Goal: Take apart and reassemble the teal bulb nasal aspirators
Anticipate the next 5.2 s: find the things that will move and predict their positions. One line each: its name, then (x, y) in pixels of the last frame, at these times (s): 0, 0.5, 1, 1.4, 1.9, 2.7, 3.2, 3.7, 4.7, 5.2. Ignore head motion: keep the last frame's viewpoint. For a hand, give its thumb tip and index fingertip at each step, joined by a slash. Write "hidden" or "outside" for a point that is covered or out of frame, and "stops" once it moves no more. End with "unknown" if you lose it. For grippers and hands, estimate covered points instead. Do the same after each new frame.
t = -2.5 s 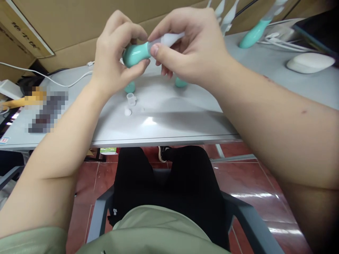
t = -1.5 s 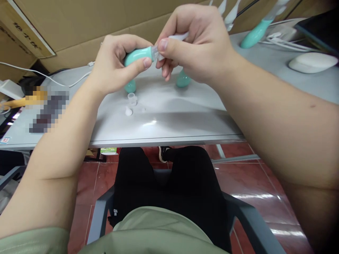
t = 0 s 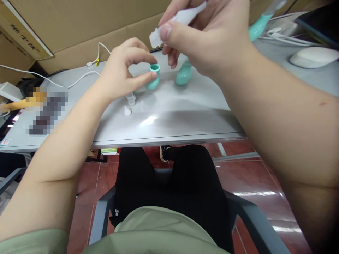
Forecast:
clear plastic connector: (157, 37) (151, 53) (153, 59) (152, 57) (153, 59) (152, 61) (144, 49) (146, 56) (147, 51) (148, 51)
white tapered nozzle tip: (184, 17) (172, 31) (171, 37) (167, 37) (162, 43) (161, 46) (158, 78) (157, 107) (157, 109) (157, 109)
left hand: (155, 80)/(158, 67) (152, 81)/(151, 74) (157, 82)/(163, 56) (157, 70)/(157, 59) (157, 68)/(158, 59) (159, 68)/(155, 64) (147, 60)/(151, 45) (156, 67)/(152, 51) (159, 48)/(154, 48) (157, 47)/(154, 56)
right hand: (159, 28)/(162, 34) (148, 47)/(159, 41) (148, 60)/(167, 37) (149, 49)/(161, 40) (149, 57)/(155, 51) (148, 61)/(155, 54) (154, 90)/(151, 82) (159, 111)/(156, 106) (152, 42)/(158, 46) (150, 36)/(159, 47)

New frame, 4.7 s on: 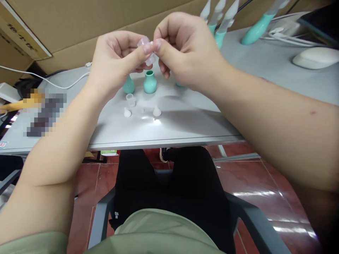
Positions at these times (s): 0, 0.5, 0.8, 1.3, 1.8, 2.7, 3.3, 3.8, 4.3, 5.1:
clear plastic connector: (147, 52) (147, 52) (149, 61) (148, 62) (149, 69) (153, 93) (152, 98) stops
white tapered nozzle tip: (157, 111) (157, 111) (157, 111) (157, 111) (157, 111) (157, 111) (157, 111) (157, 111) (165, 96) (151, 53)
tiny silicone valve: (154, 47) (153, 44) (155, 54) (154, 56) (156, 62) (166, 94) (163, 96) (163, 98) (164, 101) (164, 101)
left hand: (159, 48)/(154, 48) (157, 47)/(154, 56) (159, 58)/(153, 66) (159, 61)/(154, 60) (155, 73)/(157, 70) (157, 101)/(158, 94) (154, 107)/(157, 96) (160, 112)/(164, 102) (166, 96)/(162, 96) (157, 67)/(160, 51)
right hand: (152, 42)/(158, 46) (150, 36)/(160, 47) (146, 55)/(161, 57) (147, 68)/(160, 60) (158, 69)/(159, 65) (175, 95)/(167, 92) (173, 95)/(166, 93) (173, 57)/(163, 56) (171, 49)/(164, 44) (151, 59)/(149, 52)

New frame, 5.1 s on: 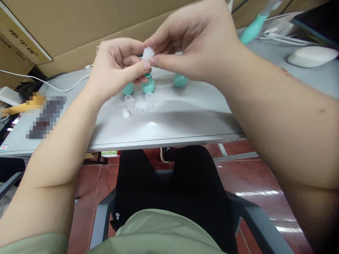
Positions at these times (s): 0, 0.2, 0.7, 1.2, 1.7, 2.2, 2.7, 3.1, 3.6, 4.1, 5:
white tapered nozzle tip: (148, 56) (147, 57) (148, 55) (147, 50) (148, 52) (146, 43) (151, 99) (148, 111) stops
tiny silicone valve: hidden hidden hidden hidden hidden (156, 46) (164, 107) stops
teal rubber bulb: (181, 79) (181, 79) (181, 79) (181, 79) (181, 79) (181, 79) (181, 79) (181, 79) (181, 79) (181, 79) (158, 65)
clear plastic connector: hidden hidden hidden hidden hidden (187, 60) (187, 60) (187, 60) (187, 60) (187, 60) (171, 45)
white tapered nozzle tip: hidden hidden hidden hidden hidden hidden hidden hidden hidden (199, 20) (191, 17)
left hand: (154, 69)/(156, 54) (153, 71)/(157, 62) (155, 69)/(155, 64) (154, 59)/(157, 58) (155, 62)/(157, 57) (158, 49)/(144, 45) (169, 118)/(164, 106) (148, 113)/(146, 113) (157, 87)/(149, 90) (147, 61)/(140, 69) (151, 67)/(153, 49)
right hand: (147, 62)/(146, 55) (148, 58)/(147, 58) (150, 55)/(152, 53) (149, 54)/(144, 46) (147, 62)/(157, 51) (155, 52)/(159, 43) (172, 104)/(169, 102) (169, 107)/(167, 107) (164, 44)/(179, 49) (180, 31)/(183, 30) (164, 26)/(168, 36)

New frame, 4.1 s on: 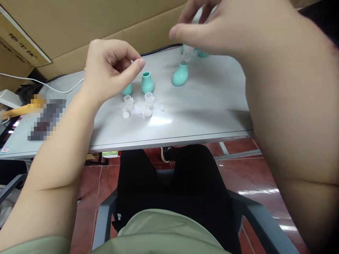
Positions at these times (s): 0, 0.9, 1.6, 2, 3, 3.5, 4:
teal rubber bulb: (181, 75) (156, 66) (133, 60) (134, 63) (129, 61) (145, 62) (183, 74)
clear plastic connector: (187, 55) (169, 45) (151, 52) (154, 55) (155, 52) (185, 43) (204, 39)
white tapered nozzle tip: (197, 19) (187, 17) (168, 44) (169, 46) (198, 29) (212, 22) (225, 10)
left hand: (145, 61)/(138, 69) (149, 67)/(151, 49) (148, 62)/(143, 60) (151, 70)/(145, 67) (146, 72)/(145, 64) (163, 71)/(159, 53) (188, 78)/(184, 72)
right hand: (177, 31)/(180, 30) (161, 26)/(166, 36) (149, 48)/(153, 50) (154, 44)/(162, 50) (159, 49)/(163, 50) (182, 31)/(195, 28) (201, 18)/(208, 26)

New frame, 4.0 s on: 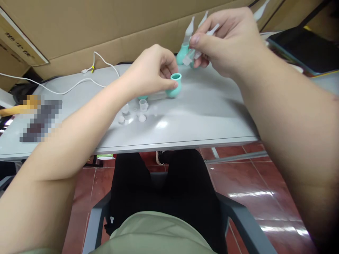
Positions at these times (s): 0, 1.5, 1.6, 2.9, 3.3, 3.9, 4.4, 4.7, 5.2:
clear plastic connector: (191, 57) (164, 70) (164, 70) (171, 62) (171, 62) (171, 58) (174, 58) (177, 62) (177, 68)
white tapered nozzle tip: (209, 35) (182, 59) (182, 59) (181, 113) stops
tiny silicone valve: hidden hidden hidden hidden hidden hidden (184, 57) (187, 59) (185, 66)
left hand: (179, 88)/(175, 83) (172, 78)/(165, 74) (173, 77)/(164, 74) (179, 71)/(176, 56) (177, 72)/(169, 63) (179, 68)/(168, 57) (185, 69)/(173, 54) (192, 68)/(178, 60) (186, 80)/(178, 66)
right hand: (189, 40)/(196, 44) (175, 64)/(178, 61) (175, 64)/(179, 61) (184, 110)/(175, 99) (172, 65)/(179, 62) (167, 66)/(181, 60) (173, 60)/(186, 62) (179, 63)/(190, 64) (181, 75)/(185, 70)

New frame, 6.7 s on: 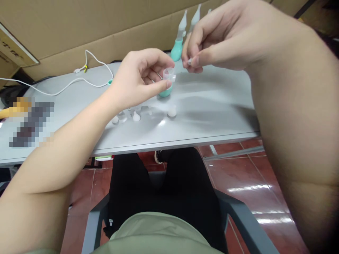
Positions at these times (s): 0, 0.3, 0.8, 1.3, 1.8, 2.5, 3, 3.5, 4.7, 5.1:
clear plastic connector: (169, 77) (168, 95) (168, 98) stops
white tapered nozzle tip: (172, 111) (172, 111) (172, 111) (172, 111) (182, 79) (169, 58) (167, 54) (167, 56) (167, 51) (167, 51)
tiny silicone valve: (190, 62) (186, 89) (177, 99) (178, 100) stops
left hand: (171, 87)/(173, 72) (167, 101)/(170, 94) (165, 107)/(169, 98) (167, 99)/(180, 99) (179, 83)/(183, 79) (169, 79)/(163, 56) (173, 62)/(164, 62) (174, 68)/(166, 63) (173, 65)/(169, 59) (172, 58)/(171, 63)
right hand: (189, 68)/(194, 62) (190, 89)/(185, 85) (181, 98)/(182, 93) (187, 79)/(196, 80) (180, 65)/(193, 63) (167, 66)/(171, 48) (164, 62)/(168, 48) (167, 69)/(172, 56) (164, 59)/(182, 53) (162, 62)/(182, 53)

